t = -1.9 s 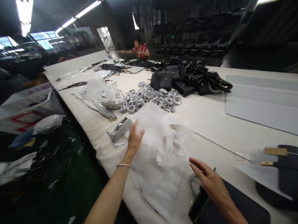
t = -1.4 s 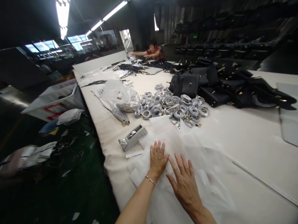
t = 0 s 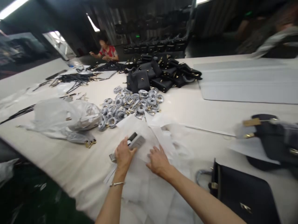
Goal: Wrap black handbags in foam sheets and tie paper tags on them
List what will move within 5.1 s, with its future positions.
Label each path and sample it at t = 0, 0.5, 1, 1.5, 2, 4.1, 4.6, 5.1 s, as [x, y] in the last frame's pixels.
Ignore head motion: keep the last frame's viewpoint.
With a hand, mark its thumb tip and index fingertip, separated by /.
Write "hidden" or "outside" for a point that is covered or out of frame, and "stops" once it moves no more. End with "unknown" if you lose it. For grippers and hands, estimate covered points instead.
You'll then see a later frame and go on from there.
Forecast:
grey tape dispenser: [129, 146] [114, 143] stops
black handbag: [242, 196] [242, 196] [237, 208] [242, 223] [244, 220] hidden hidden outside
left hand: [130, 148]/[124, 137] [170, 195]/[175, 183] [209, 191]/[209, 181] [215, 186]/[215, 178] [212, 183]/[212, 174] unknown
right hand: [146, 166]/[146, 157] [260, 212]/[273, 201] [268, 219]/[255, 208] outside/[282, 219] outside unknown

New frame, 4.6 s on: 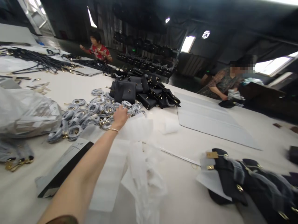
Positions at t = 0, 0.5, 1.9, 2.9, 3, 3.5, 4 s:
coiled wrapped strap: [123, 110] hidden outside hidden hidden hidden hidden

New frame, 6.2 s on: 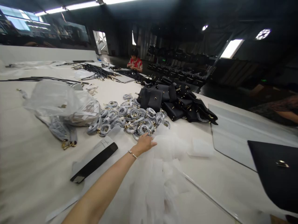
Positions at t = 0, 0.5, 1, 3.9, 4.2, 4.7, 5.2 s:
black handbag: hidden hidden hidden [211, 182] outside hidden outside
left hand: [154, 143]/[152, 140] [153, 145]/[153, 140] [152, 147]/[152, 140] [158, 144]/[159, 140] [182, 187]/[185, 172] unknown

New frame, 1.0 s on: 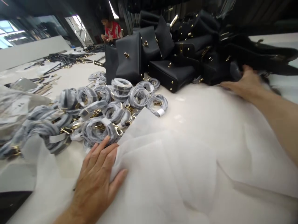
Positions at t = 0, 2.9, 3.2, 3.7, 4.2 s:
left hand: [123, 167]/[122, 150] [82, 210]/[104, 173] unknown

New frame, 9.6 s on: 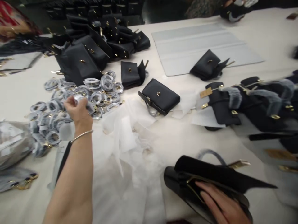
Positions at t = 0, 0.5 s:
black handbag: [210, 190] [220, 189]
coiled wrapped strap: [81, 101] [222, 207]
left hand: [82, 95]/[85, 96] outside/[254, 220]
right hand: [204, 199]/[196, 185] [214, 202]/[210, 180]

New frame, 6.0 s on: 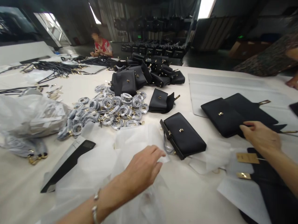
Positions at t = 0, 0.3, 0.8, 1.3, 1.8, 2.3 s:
black handbag: [183, 135] [186, 135] [184, 139] [177, 136] [181, 133] [180, 143]
left hand: [159, 164]/[167, 159] [176, 139]/[178, 138] [158, 145]/[165, 142] [133, 135]/[136, 132] [169, 139]/[171, 134] [167, 143]/[159, 140]
right hand: [240, 128]/[243, 126] [218, 151]/[210, 137] [195, 167]/[199, 156] [184, 148]/[183, 141] [177, 139]/[175, 128] [200, 138]/[197, 129]

